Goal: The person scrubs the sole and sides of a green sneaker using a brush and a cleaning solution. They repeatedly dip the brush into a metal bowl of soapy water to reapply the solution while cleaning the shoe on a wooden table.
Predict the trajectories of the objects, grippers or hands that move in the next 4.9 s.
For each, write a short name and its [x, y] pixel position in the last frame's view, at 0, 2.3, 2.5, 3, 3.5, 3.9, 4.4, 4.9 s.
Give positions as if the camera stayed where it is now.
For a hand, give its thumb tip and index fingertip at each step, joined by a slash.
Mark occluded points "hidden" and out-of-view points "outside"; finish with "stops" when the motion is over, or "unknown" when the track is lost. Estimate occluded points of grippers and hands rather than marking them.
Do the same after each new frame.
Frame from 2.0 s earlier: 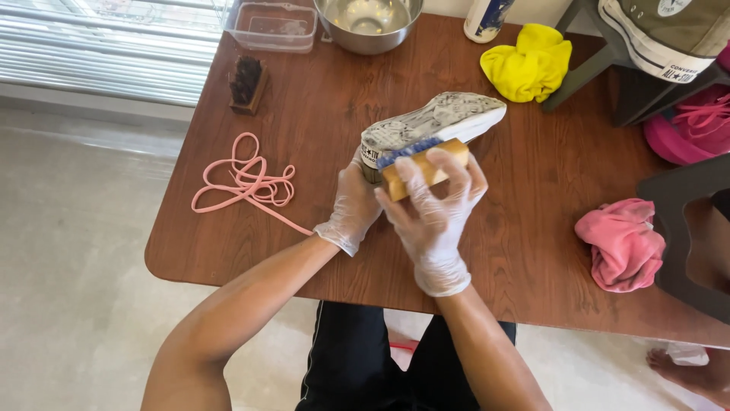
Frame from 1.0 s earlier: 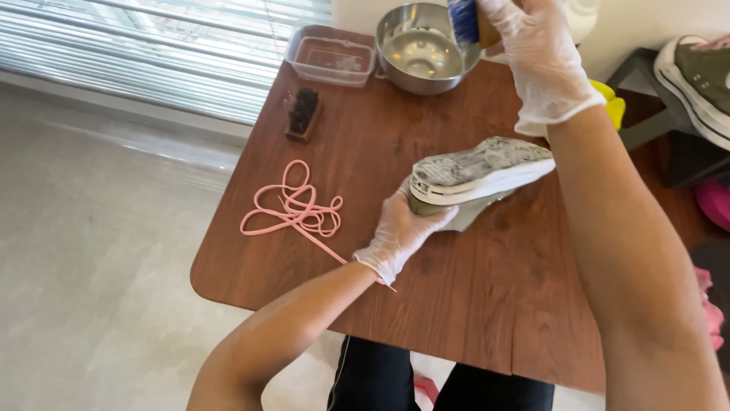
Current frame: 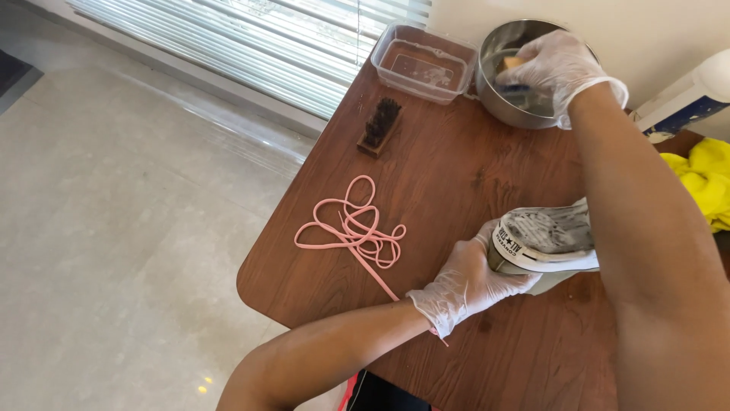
olive green sneaker without laces: [559, 243] [586, 234] [589, 247] [576, 254] [568, 243] [561, 244] [571, 251] [563, 238]
wooden brush with blue bristles: [513, 73] [576, 34] [633, 67] [666, 254] [634, 253] [626, 260] [655, 258] [638, 260]
left hand: [540, 279]/[523, 222] [543, 262]/[534, 208] [581, 270]/[546, 220] [582, 274]/[542, 232] [570, 274]/[531, 236] [561, 277]/[524, 239] [573, 277]/[527, 238] [566, 273]/[526, 238]
right hand: [494, 83]/[510, 69] outside [716, 15]/[689, 19] [656, 268]/[699, 225] [583, 259]/[645, 226] [571, 261]/[625, 234] [595, 255]/[650, 235] [569, 264]/[615, 240]

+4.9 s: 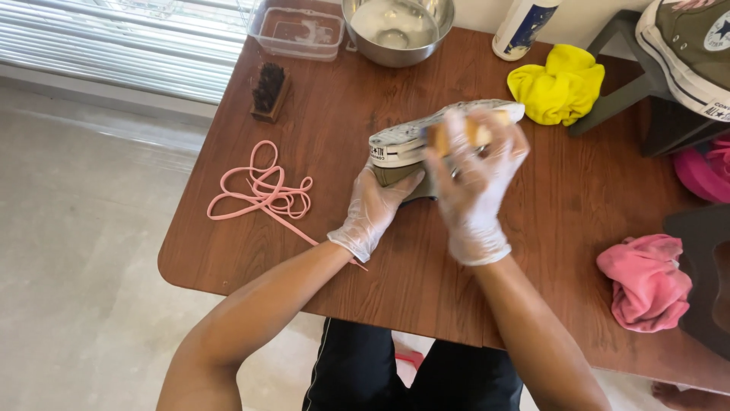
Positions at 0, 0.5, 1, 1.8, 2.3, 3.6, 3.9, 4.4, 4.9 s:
olive green sneaker without laces: [433, 143] [435, 141] [434, 138] [427, 140] [430, 140] [426, 146] [430, 147] [430, 144] [418, 142]
wooden brush with blue bristles: [462, 131] [464, 135] [449, 142] [481, 127] [489, 131] [492, 128] [499, 132] [541, 119] [527, 117]
left hand: [438, 170]/[409, 153] [424, 174]/[403, 165] [438, 168]/[403, 144] [431, 162]/[399, 144] [438, 163]/[401, 144] [417, 173]/[388, 139] [420, 174]/[393, 141] [405, 169]/[392, 141] [392, 162]/[383, 144]
right hand: [418, 152]/[439, 118] [426, 152]/[441, 127] [399, 166]/[420, 134] [450, 143]/[478, 112] [450, 151]/[479, 118] [451, 145]/[478, 116] [458, 140]/[486, 113] [533, 119]/[562, 97] [514, 123]/[543, 98]

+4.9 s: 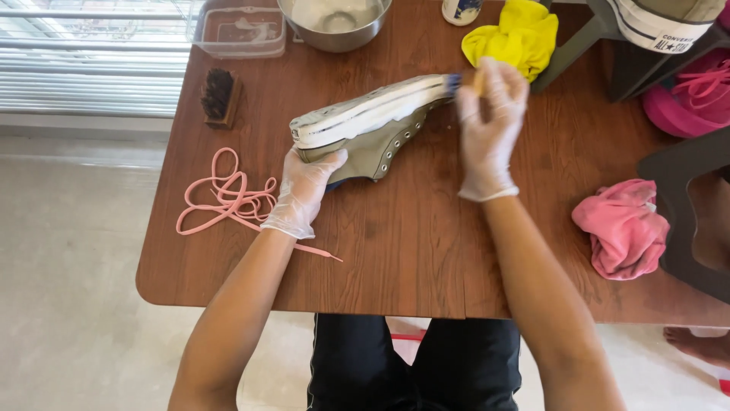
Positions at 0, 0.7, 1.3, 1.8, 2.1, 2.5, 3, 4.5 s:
wooden brush with blue bristles: [472, 82] [463, 88] [448, 87] [570, 62] [484, 99] [491, 90] [451, 108] [544, 76]
left hand: [346, 150]/[337, 133] [330, 151]/[326, 132] [335, 151]/[329, 132] [315, 154]/[322, 136] [327, 151]/[309, 135] [332, 160]/[330, 130] [330, 156]/[332, 138] [318, 144]/[317, 135]
right hand: [462, 90]/[482, 60] [453, 91]/[476, 60] [433, 93]/[456, 60] [595, 58]/[596, 44] [464, 109]/[492, 78] [466, 95]/[490, 72] [429, 119]/[460, 91] [555, 84]/[566, 70]

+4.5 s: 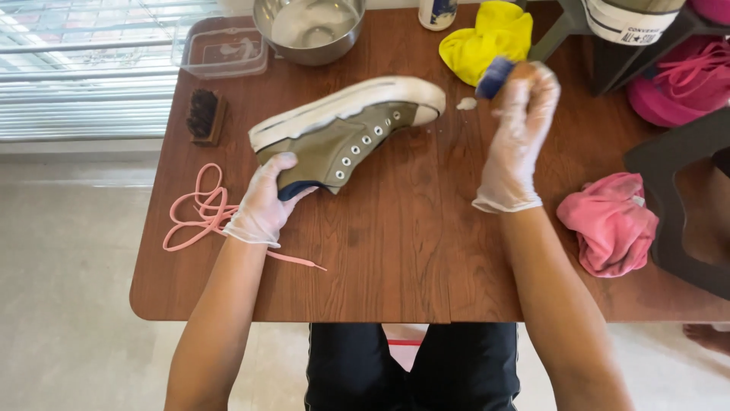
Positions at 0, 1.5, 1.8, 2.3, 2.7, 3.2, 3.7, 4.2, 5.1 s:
olive green sneaker without laces: [340, 128] [364, 118] [361, 122] [366, 139] [374, 148] [368, 146] [363, 139] [361, 141] [354, 149]
wooden brush with blue bristles: [506, 79] [488, 87] [470, 95] [385, 151] [376, 161] [379, 152] [350, 175] [407, 125] [375, 71]
left hand: [294, 157]/[295, 148] [334, 178]/[305, 137] [344, 176]/[313, 142] [354, 190]/[334, 152] [368, 196]/[351, 158] [360, 193]/[340, 152] [356, 195]/[331, 138] [340, 175]/[328, 146] [340, 190]/[327, 141]
right hand: [517, 86]/[528, 72] [516, 92]/[517, 73] [483, 95]/[501, 75] [381, 190]/[388, 133] [373, 208]/[372, 153] [377, 186]/[377, 145] [352, 216]/[370, 160] [392, 147]/[426, 118] [393, 40]/[374, 45]

